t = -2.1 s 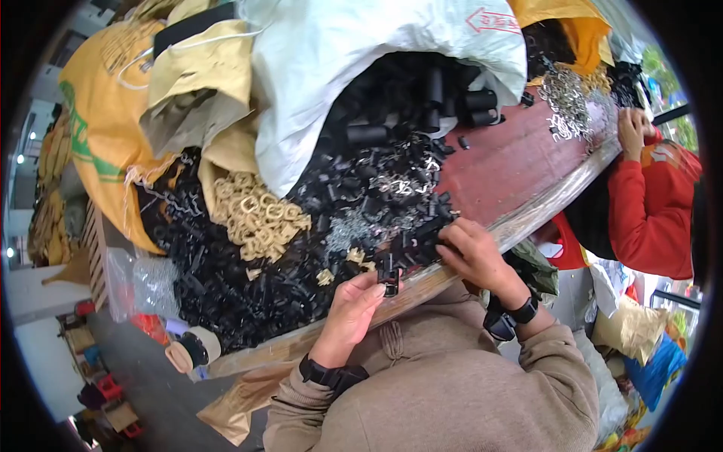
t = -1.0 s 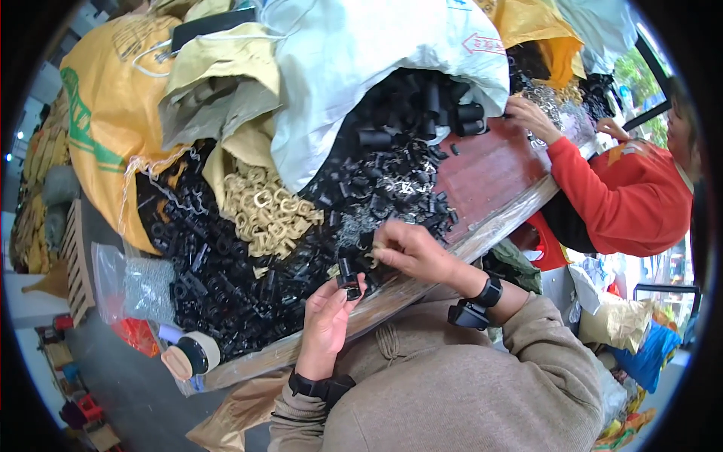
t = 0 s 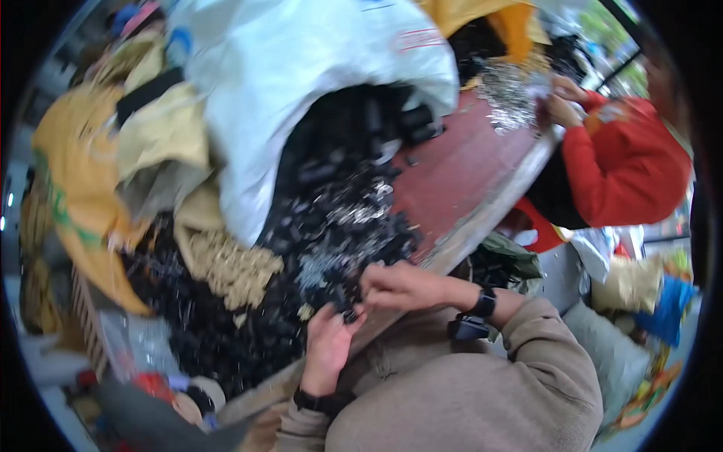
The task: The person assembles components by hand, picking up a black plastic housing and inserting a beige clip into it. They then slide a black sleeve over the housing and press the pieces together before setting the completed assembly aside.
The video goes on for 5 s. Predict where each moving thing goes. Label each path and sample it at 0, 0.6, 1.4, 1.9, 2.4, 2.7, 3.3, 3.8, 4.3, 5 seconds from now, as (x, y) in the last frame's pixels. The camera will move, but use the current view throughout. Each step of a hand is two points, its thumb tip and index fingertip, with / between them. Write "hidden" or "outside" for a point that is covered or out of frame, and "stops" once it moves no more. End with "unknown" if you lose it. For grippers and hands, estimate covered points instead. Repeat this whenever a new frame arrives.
black plastic housing: (346, 310) (340, 306) (348, 311) (352, 308) (351, 307) (347, 307) (388, 273) (369, 285) (369, 288) (366, 281)
beige plastic clip: hidden (340, 321) (346, 319) (349, 306) (345, 306) (348, 319) (386, 282) (369, 291) (364, 295) (364, 294)
small black plastic piece: hidden hidden hidden hidden hidden hidden (399, 220) (378, 289) (372, 292) (369, 286)
left hand: (336, 316)/(346, 296) (338, 322)/(343, 305) (342, 321)/(349, 311) (338, 310)/(351, 307) (339, 312)/(349, 308) (348, 320)/(355, 314) (385, 280)/(395, 268) (361, 291)/(367, 280) (361, 298)/(370, 289) (362, 295)/(372, 291)
right hand: (370, 300)/(373, 290) (348, 309)/(354, 312) (348, 309)/(357, 306) (350, 296)/(360, 299) (349, 304)/(359, 303) (404, 253)/(410, 238) (402, 224)/(403, 218) (384, 291)/(377, 282) (375, 301)/(369, 283) (375, 151)/(385, 135)

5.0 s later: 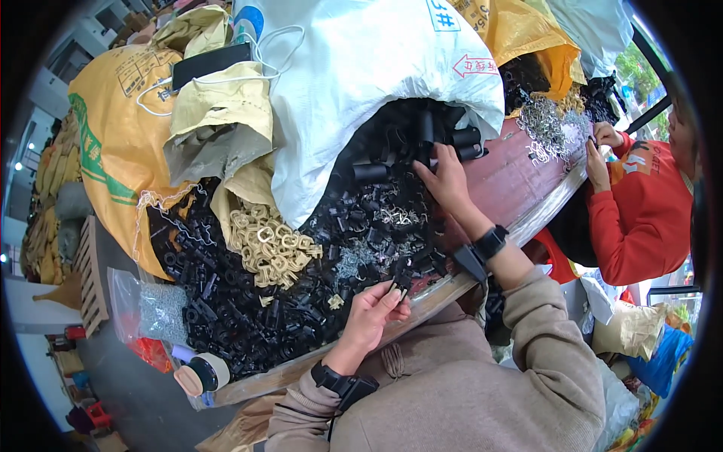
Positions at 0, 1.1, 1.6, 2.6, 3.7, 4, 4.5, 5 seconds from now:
black plastic housing: (401, 280) (394, 290) (399, 300) hidden hidden hidden hidden hidden
beige plastic clip: (398, 292) (380, 292) (394, 299) hidden hidden hidden hidden hidden
black cylindrical sleeve: (425, 154) (428, 271) (417, 298) (417, 314) (417, 334) (417, 316) (395, 306) (387, 329)
left hand: (396, 292)/(404, 290) (379, 294)/(383, 281) (395, 301)/(400, 289) (407, 316)/(379, 268) (405, 287)/(415, 255) (403, 286)/(406, 264) (404, 310)/(395, 283) (398, 336)/(396, 316)
right hand: (424, 162)/(435, 149) (429, 289)/(427, 264) (416, 313)/(413, 295) (434, 352)/(382, 294) (433, 352)/(396, 317) (426, 338)/(402, 301) (415, 315)/(410, 281) (431, 347)/(414, 347)

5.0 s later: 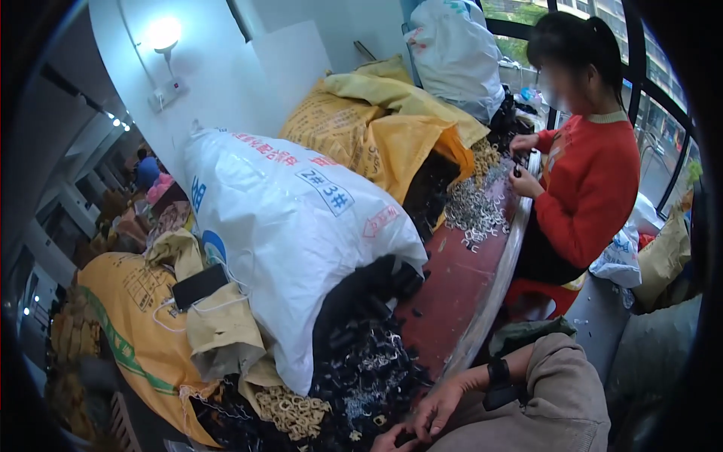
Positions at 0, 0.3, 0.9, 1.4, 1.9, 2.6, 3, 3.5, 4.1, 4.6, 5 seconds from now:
black plastic housing: hidden hidden hidden hidden hidden hidden (370, 409) (379, 414) (390, 419) (379, 414) hidden
black cylindrical sleeve: (404, 437) (399, 423) (399, 424) (398, 425) (386, 403) (383, 405) (386, 408) (403, 408) (403, 414) stops
left hand: (419, 439)/(413, 425) (413, 424)/(411, 412) (407, 436)/(413, 421) (414, 434)/(413, 413) (389, 400)/(393, 385) (386, 405)/(381, 384) (391, 415)/(374, 394) (405, 416)/(394, 406) (403, 423)/(386, 416) (383, 414)/(377, 412) (383, 415)/(380, 415)
right hand: (439, 437)/(429, 442) (432, 427)/(424, 436) (432, 425)/(415, 437) (427, 415)/(405, 423) (401, 391)/(388, 385) (387, 388)/(380, 382) (402, 412)/(379, 395) (412, 412)/(401, 407) (408, 419)/(406, 414) (407, 421)/(382, 405) (412, 422)/(387, 411)

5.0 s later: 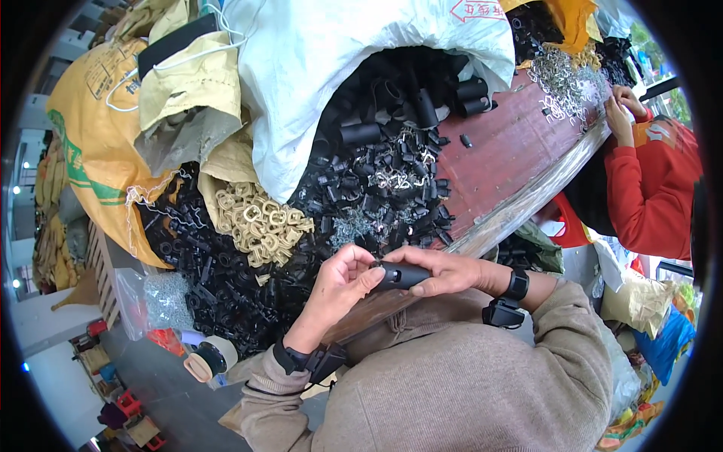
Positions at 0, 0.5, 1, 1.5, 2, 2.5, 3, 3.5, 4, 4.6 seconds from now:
black cylindrical sleeve: (401, 276) (396, 314) (389, 324) (434, 311) hidden hidden hidden hidden hidden hidden
black plastic housing: hidden hidden hidden hidden hidden (271, 305) (326, 303) (355, 279) (366, 270) (381, 286)
left hand: (381, 270)/(373, 264) (392, 282)/(407, 253) (386, 275)/(397, 247) (407, 271)/(413, 254) (281, 294)/(270, 282) (269, 304)/(267, 288) (348, 304)/(342, 299) (377, 271)/(370, 268) (371, 272)/(376, 259) (370, 288)/(386, 273)
right hand: (415, 295)/(384, 263) (410, 327)/(383, 302) (387, 337)/(374, 304) (430, 331)/(419, 299) (517, 264)/(519, 254) (391, 251)/(387, 250) (371, 264)/(374, 258) (380, 262)/(377, 271) (388, 271)/(391, 268) (389, 295)/(384, 291)

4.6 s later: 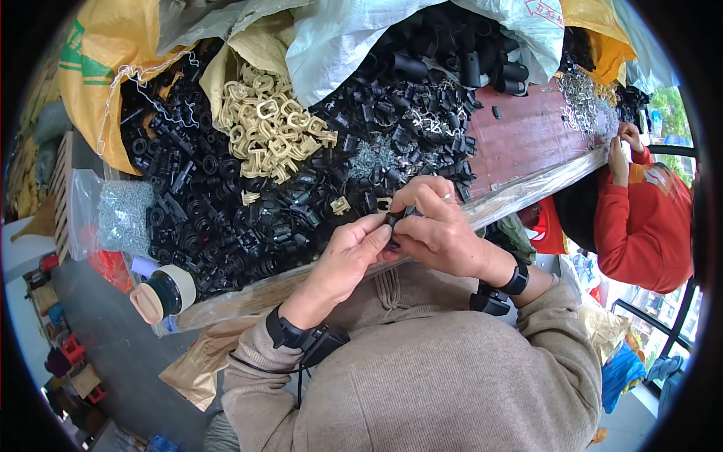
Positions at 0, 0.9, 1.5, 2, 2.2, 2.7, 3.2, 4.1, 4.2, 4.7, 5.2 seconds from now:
black plastic housing: (398, 226) (390, 197) (384, 185) (382, 183) (389, 188) (386, 187) (390, 198) (401, 212) (401, 213) (400, 218) (318, 219)
small metal clip: hidden hidden (410, 167) (411, 168) (410, 193) (403, 190) (410, 208) (403, 217) (402, 219) (360, 224) (323, 228)
left hand: (387, 226)/(401, 215) (381, 210)/(392, 202) (379, 199)/(386, 186) (372, 200)/(386, 181) (380, 205)/(392, 186) (380, 207)/(389, 182) (376, 216)/(395, 196) (384, 220)/(396, 206) (386, 220)/(399, 207) (385, 231)/(396, 220) (310, 230)/(320, 218)
right hand: (405, 238)/(404, 230) (441, 133)/(437, 124) (415, 163)/(418, 163) (421, 164)/(418, 162) (417, 191)/(414, 195) (409, 192)/(414, 191) (422, 210)/(425, 204) (415, 217)/(422, 213) (414, 220)/(421, 217) (412, 236)/(418, 228) (359, 208)/(356, 198)

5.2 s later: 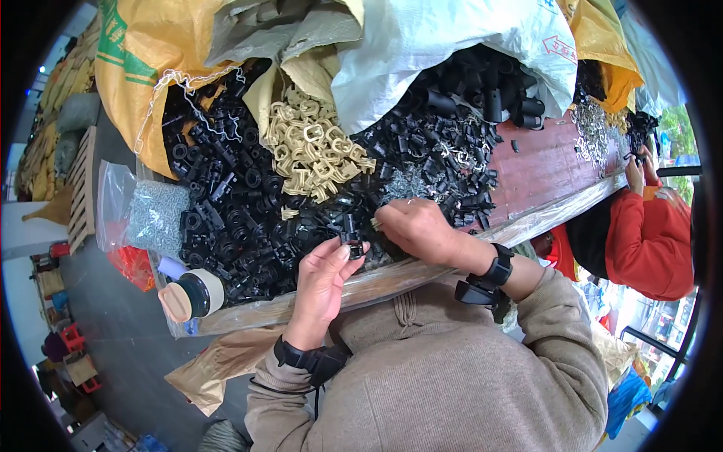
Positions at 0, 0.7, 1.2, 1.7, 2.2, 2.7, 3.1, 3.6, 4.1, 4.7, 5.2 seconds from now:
black plastic housing: (351, 237) (405, 222) (412, 227) (395, 219) (430, 202) (439, 196) (423, 202) (419, 210) (438, 216) (435, 230) hidden
beige plastic clip: (377, 224) (428, 228) (414, 236) (395, 231) (427, 209) (432, 207) (420, 208) (415, 216) (435, 216) (437, 227) hidden
black cylindrical sleeve: (493, 105) (493, 105) (493, 105) (493, 105) (493, 105) (493, 105) (490, 109) (565, 155) (470, 217) (457, 236) (457, 236)
left hand: (343, 247)/(352, 237) (392, 233)/(399, 225) (404, 243)/(409, 232) (386, 233)/(394, 225) (420, 214)/(426, 205) (425, 205)/(434, 206) (417, 204)/(423, 200) (410, 213)/(415, 210) (434, 217)/(433, 209) (441, 231)/(439, 219) (441, 233)/(427, 187)
right hand: (388, 230)/(386, 221) (433, 218)/(431, 218) (418, 235)/(417, 226) (439, 168)/(433, 158) (438, 222)/(440, 200) (470, 177)/(479, 166) (489, 126)/(496, 104) (578, 146)/(572, 133) (458, 235)/(459, 202) (448, 250)/(450, 218) (454, 273)/(447, 212)

